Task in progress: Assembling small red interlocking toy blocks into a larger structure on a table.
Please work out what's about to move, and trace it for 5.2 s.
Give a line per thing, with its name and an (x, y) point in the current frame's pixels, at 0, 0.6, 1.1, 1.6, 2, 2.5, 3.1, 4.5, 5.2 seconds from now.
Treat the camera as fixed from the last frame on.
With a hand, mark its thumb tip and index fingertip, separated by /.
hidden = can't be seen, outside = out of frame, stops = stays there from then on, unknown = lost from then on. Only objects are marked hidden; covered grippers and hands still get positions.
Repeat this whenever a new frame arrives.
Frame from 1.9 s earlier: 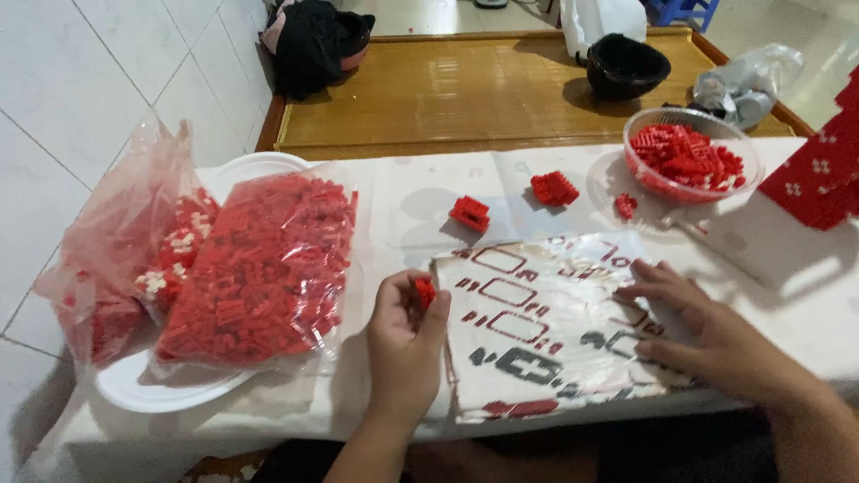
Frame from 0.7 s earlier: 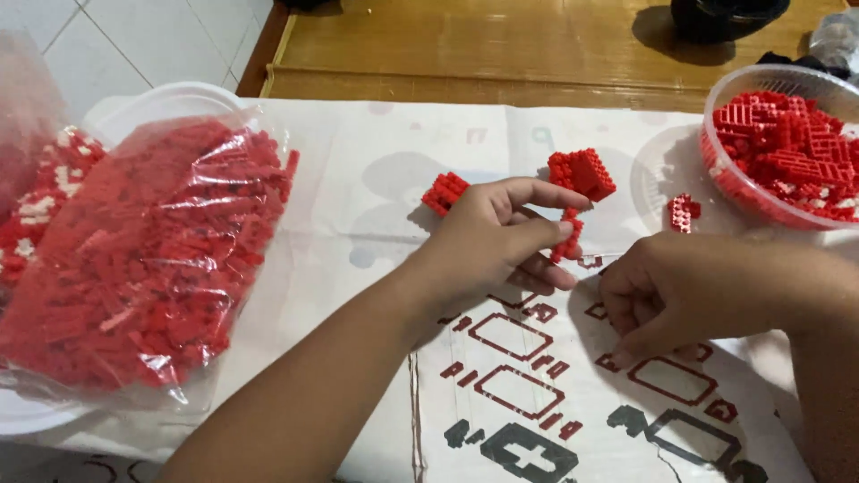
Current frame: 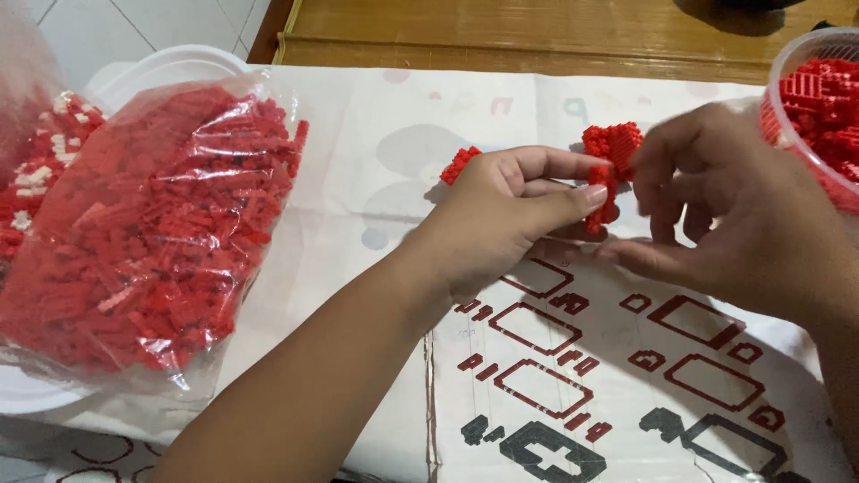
narrow red block strip: (601, 199) (599, 210) (590, 202) (586, 198) (588, 208) (590, 219) (589, 233) (582, 258) (582, 258)
small red block assembly: (729, 193) (729, 193) (729, 193) (729, 193) (729, 193) (729, 193) (717, 189) (620, 175) (602, 171)
left hand: (595, 196)/(605, 179) (587, 199)/(605, 189) (583, 193)/(600, 172) (577, 189)/(593, 173) (583, 199)/(598, 186) (585, 208)/(599, 200) (582, 248)/(592, 232) (602, 174)/(602, 173) (610, 180)/(611, 157)
right hand: (617, 259)/(650, 164) (610, 256)/(602, 171) (644, 227)/(638, 159) (652, 329)/(681, 305) (670, 314)/(690, 300) (743, 170)/(752, 149) (709, 207)/(725, 195) (635, 199)/(616, 180) (631, 195)/(619, 174)

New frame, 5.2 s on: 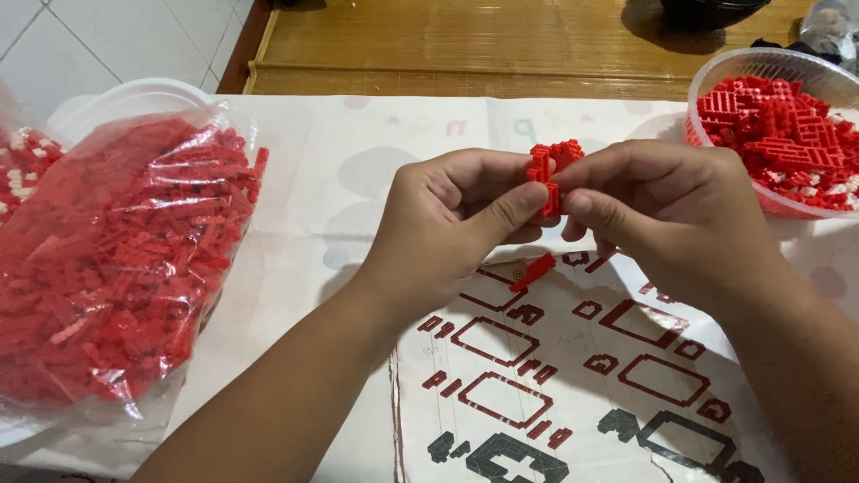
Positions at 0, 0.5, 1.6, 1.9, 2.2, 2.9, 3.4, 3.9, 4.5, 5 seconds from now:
small red block assembly: (544, 188) (550, 195) (515, 181) (525, 195) (543, 211) (552, 196) (545, 190) (550, 193) (548, 190) (549, 185)
tiny red brick: hidden hidden (591, 228) hidden hidden hidden (605, 223) (604, 219) (567, 191) (566, 194)
left hand: (542, 199)/(548, 175) (558, 229)/(557, 191) (512, 206)/(507, 122) (512, 206)/(539, 174) (537, 218)/(556, 212) (538, 220)/(549, 197) (537, 218)/(538, 190) (533, 215)/(544, 184) (536, 207)/(544, 157) (534, 200)/(550, 154)
right hand: (573, 210)/(562, 190) (566, 216)/(563, 198) (611, 222)/(590, 224) (597, 210)/(591, 194) (553, 216)/(550, 196) (570, 195)/(544, 166) (627, 180)/(627, 165) (612, 231)/(605, 214) (570, 208)/(566, 181) (573, 208)/(566, 181)

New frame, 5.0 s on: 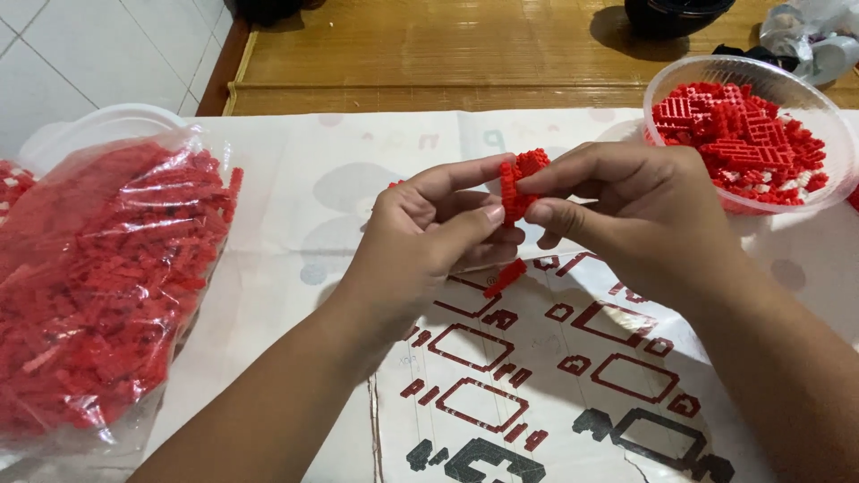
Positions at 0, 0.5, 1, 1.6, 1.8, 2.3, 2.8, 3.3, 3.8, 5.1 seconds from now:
narrow red block strip: (505, 278) (505, 278) (505, 278) (505, 278) (505, 278) (505, 278) (505, 278) (505, 278) hidden (577, 197)
small red block assembly: (510, 195) (514, 194) (514, 195) (509, 186) (510, 183) (512, 198) (506, 196) (496, 217) (533, 233) (513, 206)
tiny red brick: (526, 203) (549, 182) (530, 209) hidden hidden hidden hidden hidden hidden hidden
left hand: (496, 210)/(513, 165) (504, 219)/(524, 178) (501, 219)/(518, 184) (509, 224)/(516, 181) (505, 222)/(514, 179) (526, 245)/(526, 195) (512, 232)/(516, 181) (506, 240)/(502, 206) (552, 269)/(537, 247) (512, 239)/(504, 204)
right hand: (538, 216)/(530, 190) (562, 185)/(546, 161) (549, 216)/(541, 189) (532, 210)/(535, 189) (532, 213)/(533, 166) (532, 223)/(522, 193) (561, 223)/(530, 191) (558, 247)/(558, 180) (532, 283)/(532, 223) (577, 225)/(592, 175)

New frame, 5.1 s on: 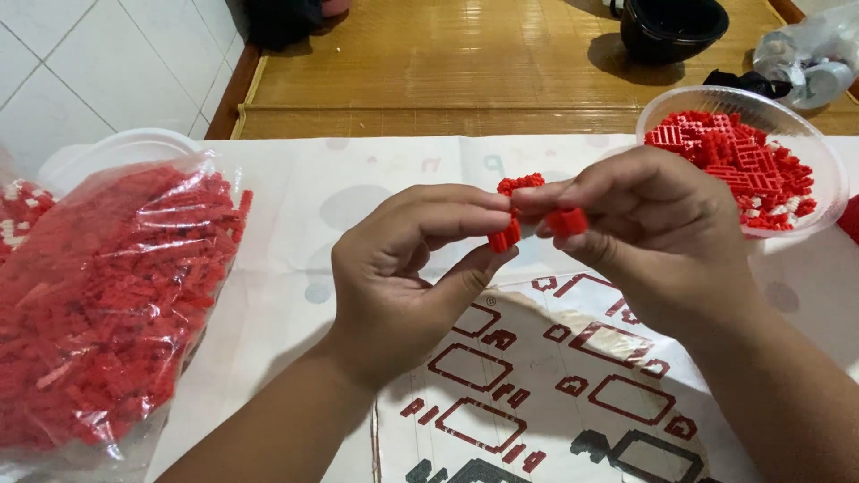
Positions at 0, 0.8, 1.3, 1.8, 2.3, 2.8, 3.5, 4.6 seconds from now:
narrow red block strip: (566, 223) (551, 241) (536, 227) (531, 234) (530, 239) (536, 216) (525, 213) (521, 216)
left hand: (504, 262)/(496, 230) (507, 267)/(500, 233) (509, 266)/(500, 203) (506, 258)/(503, 198) (500, 235)/(514, 216) (484, 212)/(505, 200) (483, 216)/(502, 201) (483, 220)/(504, 203)
right hand: (567, 249)/(580, 202) (550, 269)/(566, 226) (548, 257)/(542, 215) (550, 254)/(538, 218) (554, 227)/(528, 213) (562, 185)/(538, 209) (539, 200)/(527, 226) (534, 213)/(528, 230)

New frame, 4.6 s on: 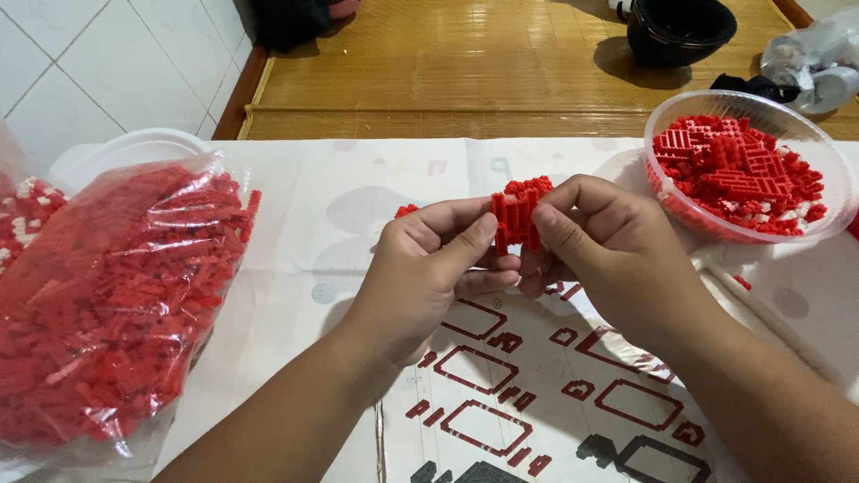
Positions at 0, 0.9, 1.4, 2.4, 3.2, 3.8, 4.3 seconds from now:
narrow red block strip: (529, 220) (520, 253) (537, 235) (551, 278) stops
small red block assembly: (503, 223) (508, 259) (498, 245) (497, 260) (496, 272) (517, 271) (516, 274)
left hand: (491, 224)/(511, 207) (493, 242)/(501, 221) (497, 257)/(477, 240) (499, 262)/(504, 227) (500, 275)/(503, 240) (503, 274)/(519, 245) (492, 280)/(513, 256)
right hand: (542, 218)/(536, 235) (548, 258)/(529, 230) (553, 244)/(567, 197) (548, 288)/(542, 247) (557, 344)/(575, 328) (542, 273)/(542, 255) (545, 266)/(549, 266)

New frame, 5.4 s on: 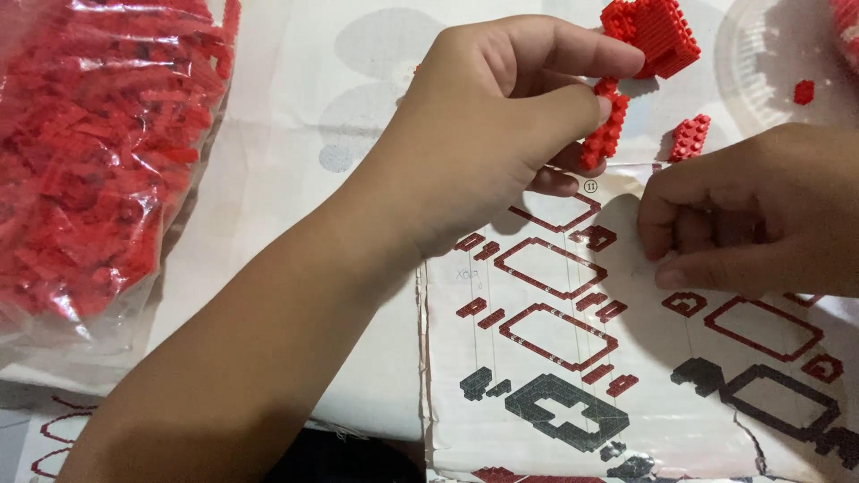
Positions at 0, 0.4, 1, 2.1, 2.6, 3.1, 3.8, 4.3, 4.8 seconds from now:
narrow red block strip: (690, 138) (696, 132) (705, 124) (711, 102) (737, 80) (746, 76) stops
small red block assembly: (604, 125) (608, 120) (602, 113) (622, 108) (614, 113) (618, 110) (611, 138) (608, 123) (578, 119)
left hand: (586, 109)/(633, 74) (582, 106)/(643, 74) (572, 104)/(633, 75) (612, 105)/(650, 71) (613, 97)/(651, 65) (623, 90)/(645, 67) (615, 134)/(643, 113) (629, 104)/(640, 89) (592, 109)/(623, 99)
right hand: (681, 289)/(681, 279) (694, 216)/(675, 211) (695, 140)/(693, 121) (707, 142)/(701, 114) (717, 104)/(727, 75) outside outside outside outside

